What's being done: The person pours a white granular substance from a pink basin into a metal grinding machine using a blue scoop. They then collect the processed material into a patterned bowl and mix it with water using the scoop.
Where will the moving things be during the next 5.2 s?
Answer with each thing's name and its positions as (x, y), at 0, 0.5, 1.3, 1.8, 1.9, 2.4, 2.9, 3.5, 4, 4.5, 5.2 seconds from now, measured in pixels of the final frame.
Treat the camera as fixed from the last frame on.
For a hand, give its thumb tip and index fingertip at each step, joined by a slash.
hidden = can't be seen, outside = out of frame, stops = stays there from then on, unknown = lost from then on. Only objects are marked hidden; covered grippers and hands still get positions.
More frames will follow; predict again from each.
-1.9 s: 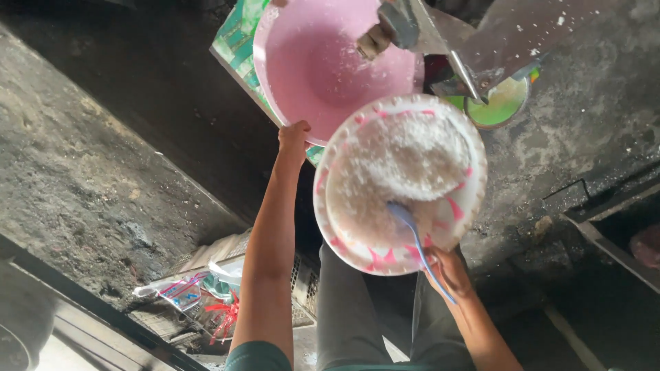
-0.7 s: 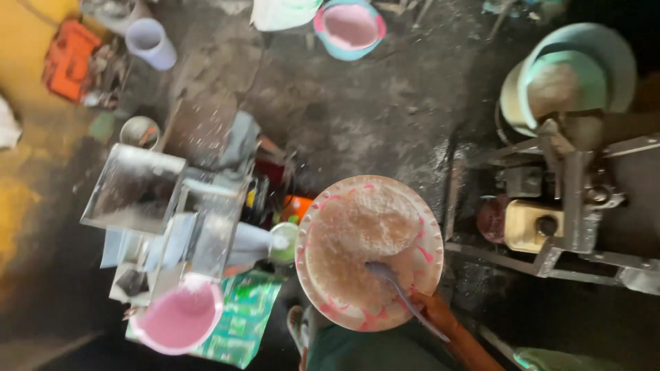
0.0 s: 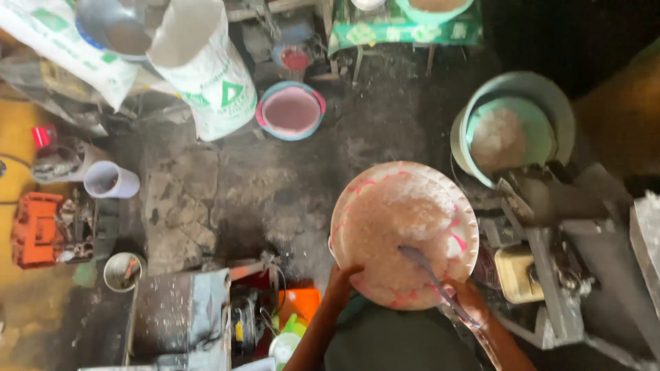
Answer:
white bowl with pink pattern: (404, 235) (403, 127) outside outside outside outside outside outside outside outside (442, 10)
blue plastic scoop: (427, 267) (430, 161) outside (545, 4) (552, 1) outside outside outside outside outside outside
left hand: (363, 268)/(364, 255) (380, 158)/(372, 153) (445, 4)/outside (478, 3)/outside (493, 1)/outside outside outside outside outside (480, 8)/(463, 10) (480, 39)/(465, 45)
right hand: (444, 278)/(441, 290) (445, 165)/(447, 170) outside outside outside outside outside outside outside outside outside

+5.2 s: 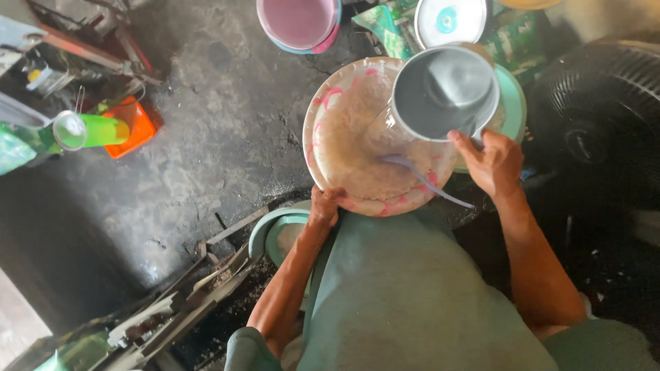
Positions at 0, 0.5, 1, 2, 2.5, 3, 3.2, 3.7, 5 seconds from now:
white bowl with pink pattern: (379, 137) (373, 128) (370, 129) (349, 137) (322, 143) (298, 98) (288, 89) (202, 50) outside
blue plastic scoop: (412, 169) (408, 160) (407, 160) (388, 168) (362, 163) (333, 110) (322, 99) (235, 52) outside
gray water dipper: (445, 93) (430, 42) (424, 56) (434, 28) outside outside outside hidden hidden
left hand: (345, 195)/(340, 180) (336, 189)/(337, 187) (335, 194)/(334, 183) (321, 202)/(316, 179) (299, 200)/(291, 183) (271, 161)/(272, 156) (266, 156)/(271, 152) (199, 128)/(196, 118) outside
right hand: (454, 135)/(484, 158) (442, 82)/(475, 103) (440, 95)/(472, 108) (437, 47)/(434, 70) outside outside (320, 6)/(321, 36) outside outside

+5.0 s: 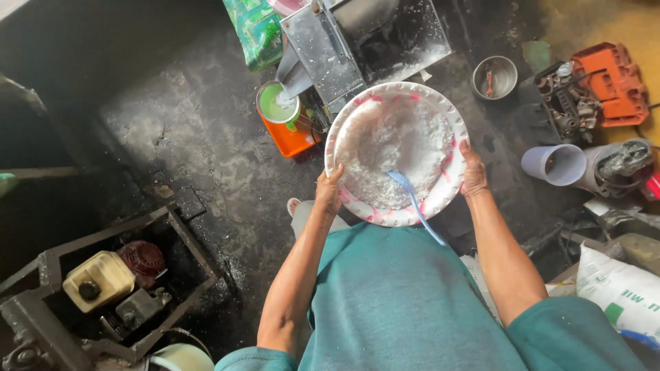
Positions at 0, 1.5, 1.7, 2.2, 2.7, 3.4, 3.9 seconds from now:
white bowl with pink pattern: (397, 154) (405, 146) (404, 145) (403, 143) (406, 145) (413, 150) (406, 145)
blue plastic scoop: (408, 188) (454, 116) (421, 133) (422, 156) (448, 92) (443, 99) (445, 157)
left hand: (344, 164)/(341, 160) (351, 161)/(349, 161) (351, 160)/(349, 161) (352, 156)/(350, 157) (354, 165)/(351, 163) (357, 159)/(352, 155) (350, 158)/(348, 158)
right hand: (463, 137)/(456, 136) (482, 136)/(482, 136) (432, 145)/(437, 151) (431, 157)/(429, 156) (464, 98)/(462, 107) (472, 121)/(462, 103) (456, 173)/(460, 174)

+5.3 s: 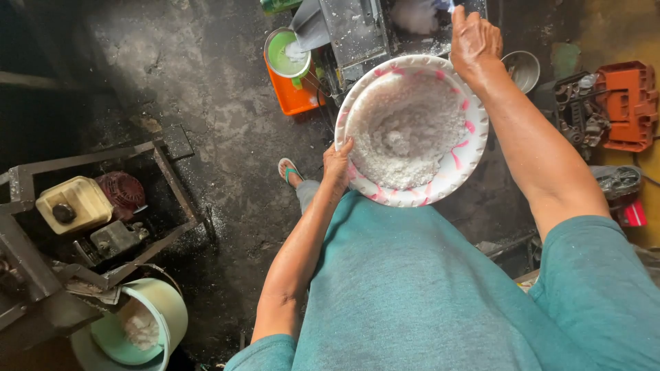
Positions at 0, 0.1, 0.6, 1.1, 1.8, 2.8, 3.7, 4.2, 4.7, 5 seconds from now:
blue plastic scoop: (445, 4) (461, 3) (423, 82) (417, 141) (482, 60) (453, 142) (446, 145) (473, 20) (465, 43) (415, 83)
right hand: (465, 39)/(460, 14) (478, 42)/(472, 15) (469, 100)/(437, 85) (423, 145)/(422, 141) (492, 69)/(488, 54) (468, 160)/(463, 152) (454, 150)/(450, 137) (481, 30)/(480, 28) (495, 62)/(482, 41) (447, 89)/(432, 87)

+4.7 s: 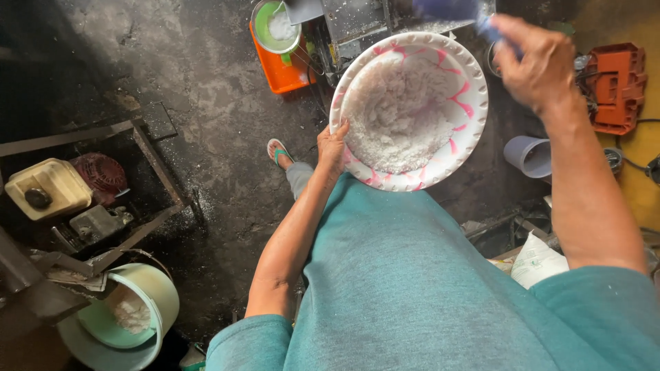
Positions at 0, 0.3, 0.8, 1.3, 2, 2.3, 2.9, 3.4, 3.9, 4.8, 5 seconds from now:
blue plastic scoop: (474, 19) (418, 62) (439, 60) (449, 86) (420, 123) (451, 111) (491, 7) (495, 112) (459, 116) (446, 61) (454, 83)
left hand: (349, 121)/(348, 117) (350, 120)/(349, 117) (354, 119)/(350, 118) (351, 121)/(347, 119) (349, 118)/(346, 118) (350, 119)/(347, 118) (347, 122)/(346, 120) (349, 120)/(349, 121) (347, 117)/(348, 113) (359, 84)/(359, 87) (359, 81)/(360, 87)
right hand: (506, 41)/(493, 17) (450, 69)/(435, 66) (474, 88)/(457, 73) (470, 112)/(462, 95) (427, 130)/(425, 118) (457, 120)/(452, 103) (504, 16)/(491, 16) (492, 141)/(492, 139) (458, 144)/(461, 144) (476, 96)/(463, 70) (480, 118)/(471, 91)

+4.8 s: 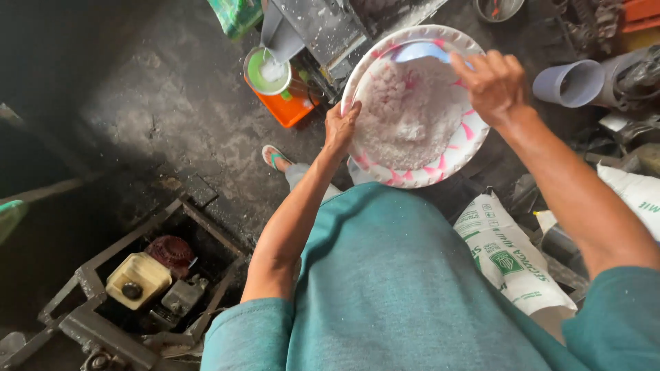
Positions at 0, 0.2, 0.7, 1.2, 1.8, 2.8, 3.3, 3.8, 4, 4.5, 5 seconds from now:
blue plastic scoop: (433, 52) (451, 64) (435, 139) (442, 120) outside (494, 89) (482, 95) (482, 95) (482, 95) (482, 94) (474, 117)
left hand: (359, 103)/(360, 105) (358, 101)/(361, 104) (363, 108)/(359, 110) (365, 108)/(362, 111) (361, 107)/(363, 110) (361, 113)/(362, 108) (359, 114)/(361, 111) stops
right hand: (477, 72)/(454, 54) (490, 86)/(471, 65) (439, 145)/(438, 136) (450, 130)/(447, 118) (469, 9)/(475, 8) (497, 125)/(496, 121) (487, 128)/(486, 127) (487, 128)/(487, 126) (487, 129)/(486, 127) (486, 127)/(486, 127) (504, 140)/(499, 128)

